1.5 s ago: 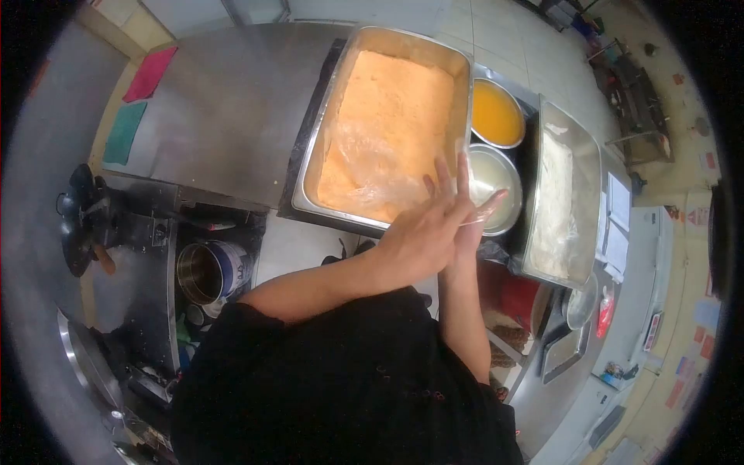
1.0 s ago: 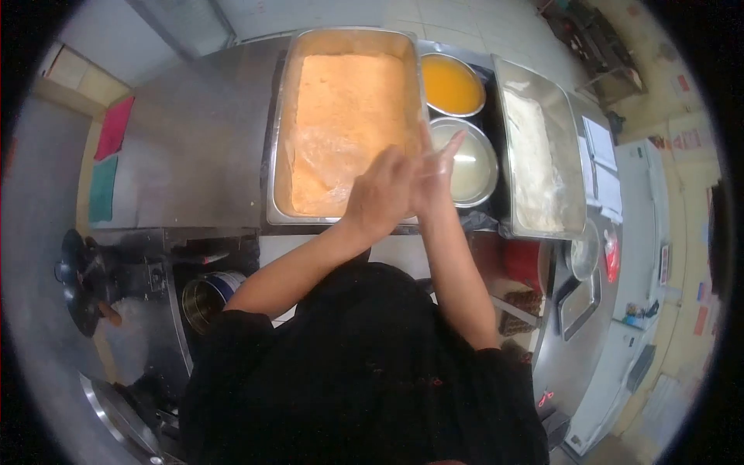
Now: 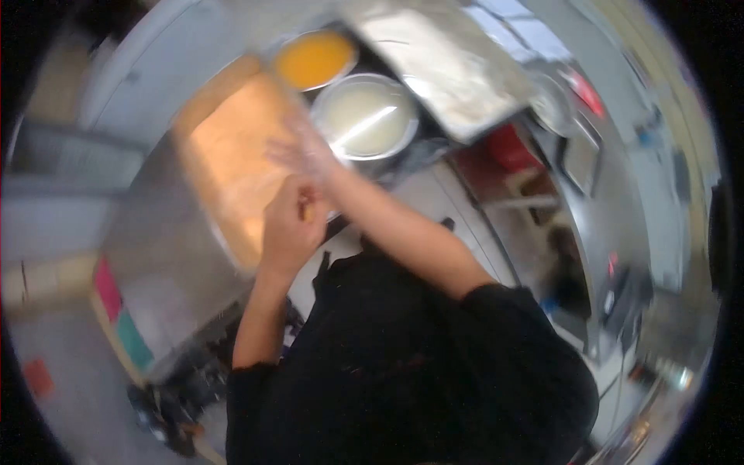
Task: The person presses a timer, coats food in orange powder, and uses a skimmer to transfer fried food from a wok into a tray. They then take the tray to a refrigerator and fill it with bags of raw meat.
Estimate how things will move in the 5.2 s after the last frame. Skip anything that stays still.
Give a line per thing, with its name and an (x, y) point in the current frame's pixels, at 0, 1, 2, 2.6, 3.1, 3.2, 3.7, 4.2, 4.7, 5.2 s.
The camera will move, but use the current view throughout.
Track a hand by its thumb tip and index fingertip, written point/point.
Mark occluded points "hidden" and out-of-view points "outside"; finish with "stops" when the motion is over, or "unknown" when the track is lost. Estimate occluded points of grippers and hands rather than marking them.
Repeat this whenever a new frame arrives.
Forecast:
left hand: (316, 190)/(310, 182) (292, 199)/(296, 191) (311, 215)/(306, 228) (336, 229)/(332, 241) (378, 259)/(354, 246) (387, 252)/(364, 240) (389, 241)/(381, 237) (290, 217)/(285, 226) (260, 208)/(262, 214) (223, 218)/(229, 223)
right hand: (289, 113)/(290, 113) (348, 160)/(307, 176) (329, 231)/(320, 188) (346, 232)/(333, 192) (408, 156)/(361, 141) (411, 141)/(358, 128) (426, 125)/(357, 90) (376, 111)/(363, 114) (369, 151)/(356, 145) (287, 175)/(284, 160)

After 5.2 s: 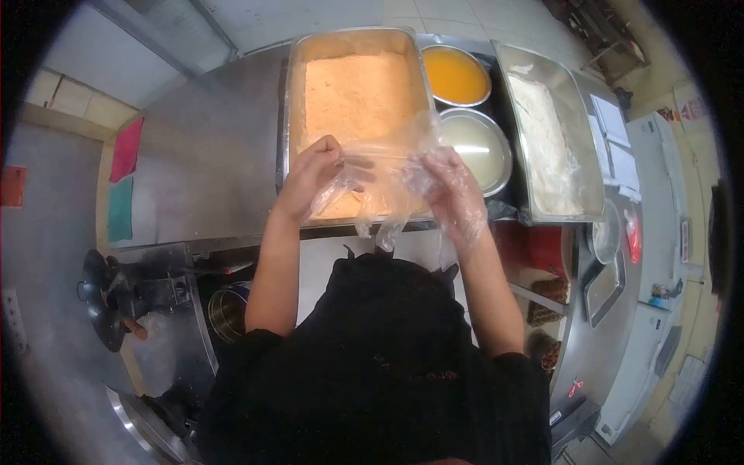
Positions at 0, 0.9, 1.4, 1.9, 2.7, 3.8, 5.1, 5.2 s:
left hand: (338, 152)/(339, 161) (403, 152)/(393, 146) (416, 187)/(385, 172) (375, 193)/(358, 178) (319, 148)/(334, 134) (330, 86)/(357, 103) (390, 98)/(366, 87) (394, 115)/(374, 95)
right hand: (427, 158)/(423, 144) (476, 168)/(498, 159) (471, 180)/(479, 188) (433, 179)/(448, 181) (360, 199)/(364, 196) (373, 170)/(382, 173) (388, 137)/(400, 144) (388, 137)/(400, 139)

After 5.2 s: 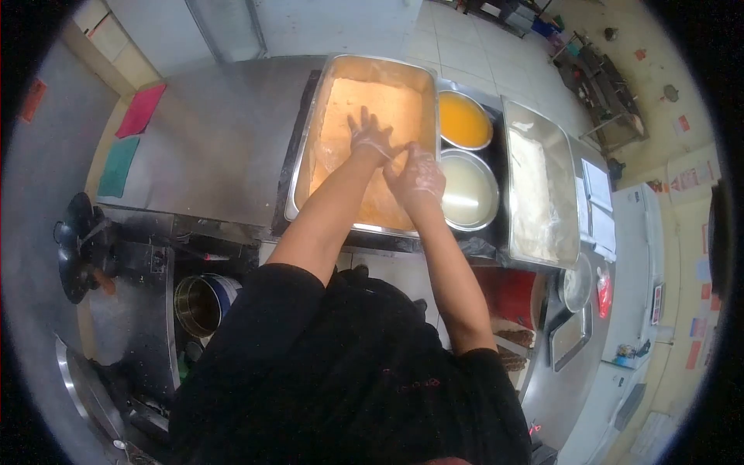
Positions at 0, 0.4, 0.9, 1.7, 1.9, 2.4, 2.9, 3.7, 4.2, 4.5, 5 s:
shallow steel tray: (568, 338) (568, 338) (568, 338) (568, 338) (568, 338) (581, 358) (572, 440) outside outside outside outside
left hand: (404, 139)/(389, 118) (389, 158)/(393, 142) (384, 80)/(403, 83) (561, 335)/(545, 333) (566, 339)/(551, 330) (573, 365)/(571, 358) (577, 420)/(580, 422) outside outside outside outside
right hand: (398, 152)/(406, 158) (382, 157)/(394, 164) (400, 171)/(398, 175) (435, 396)/(432, 396) (367, 426)/(366, 427) (418, 420)/(411, 420) (440, 442)/(434, 440) outside outside outside outside

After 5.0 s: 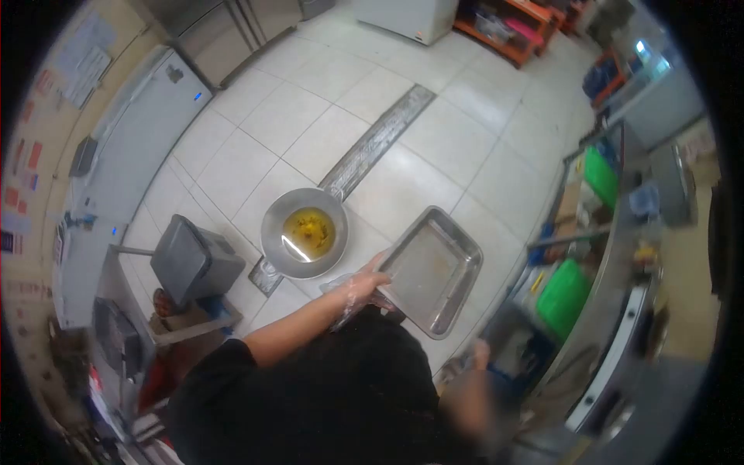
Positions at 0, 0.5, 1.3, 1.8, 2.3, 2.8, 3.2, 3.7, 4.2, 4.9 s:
shallow steel tray: (429, 271) (411, 85) outside outside outside outside outside outside outside outside
left hand: (389, 277)/(389, 249) (393, 82)/(380, 80) outside outside outside outside outside outside outside outside
right hand: (472, 337)/(470, 340) (481, 206)/(480, 212) (448, 4)/(451, 9) (406, 7)/(406, 11) outside outside outside outside outside outside

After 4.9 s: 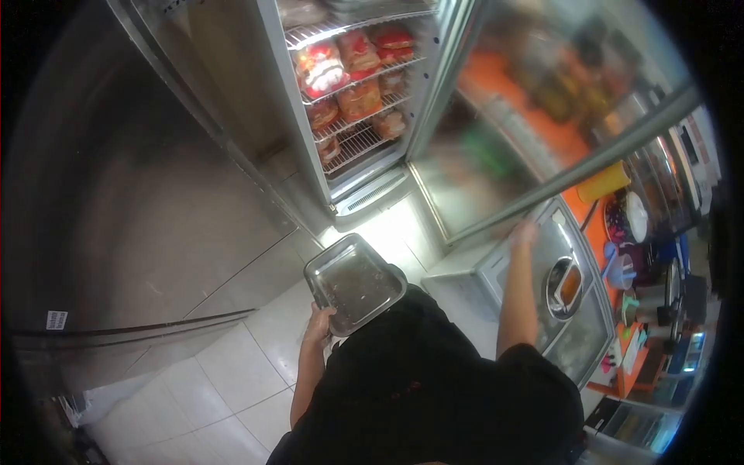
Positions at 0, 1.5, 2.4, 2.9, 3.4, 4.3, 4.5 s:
shallow steel tray: (355, 282) (374, 265) (365, 233) (376, 222) (368, 190) (356, 217) (359, 231)
glass refrigerator door: (541, 122) (492, 126) stops
large bag of raw meat: (327, 150) (323, 141) (383, 180) (376, 200) (364, 185) (350, 213) (351, 229)
small bag of raw meat: (389, 123) (389, 123) (389, 123) (389, 123) (389, 123) (397, 151) (417, 167)
left hand: (335, 306)/(326, 296) (363, 282)/(365, 288) (353, 255)/(336, 247) (359, 249)/(346, 238) (362, 209)/(344, 204) (347, 240)/(327, 236) (342, 259)/(321, 253)
right hand: (528, 211)/(519, 208) (310, 137)/(312, 134) (406, 176)/(400, 170) (362, 193)/(363, 190) (390, 127)/(396, 121) (398, 132)/(400, 126) (419, 148)/(420, 135)

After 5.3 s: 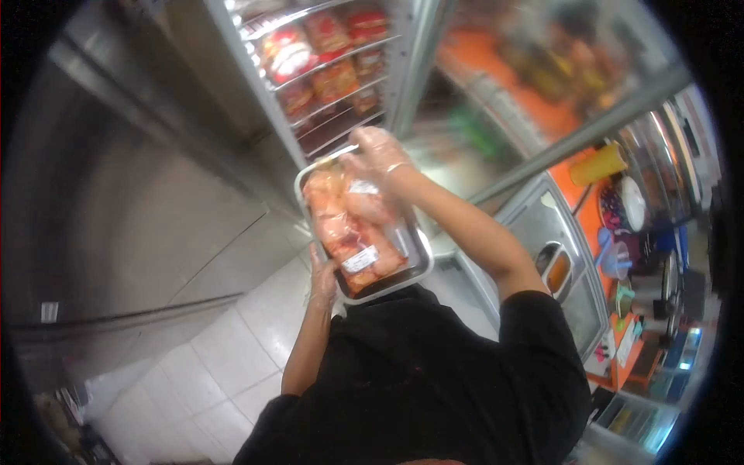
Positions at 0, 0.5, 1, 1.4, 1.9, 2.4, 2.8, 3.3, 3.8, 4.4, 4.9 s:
shallow steel tray: (363, 224) (368, 220) (355, 237) (348, 242) (348, 237) (387, 250) (471, 365) outside outside outside outside
glass refrigerator door: (529, 87) (521, 86) (453, 24) (377, 3) (367, 5) (337, 35) (337, 35) (337, 35) hidden hidden hidden
large bag of raw meat: (349, 232) (353, 235) (343, 251) (337, 256) (342, 252) (367, 255) (458, 356) outside outside outside outside
small bag of raw meat: (370, 192) (354, 191) (340, 205) (330, 213) (337, 213) (399, 224) (485, 351) outside outside outside outside
left hand: (339, 255)/(317, 237) (349, 245)/(334, 226) (343, 259)/(325, 244) (340, 265)/(318, 252) (344, 259)/(318, 247) (355, 269)/(343, 234) (440, 358)/(455, 334) outside/(496, 458) outside outside outside
right hand: (350, 152)/(358, 134) (562, 147)/(565, 141) (472, 137)/(461, 130) (340, 100)/(333, 81) (295, 79)/(304, 51) (483, 262)/(477, 269) (384, 426)/(384, 426) outside outside outside outside

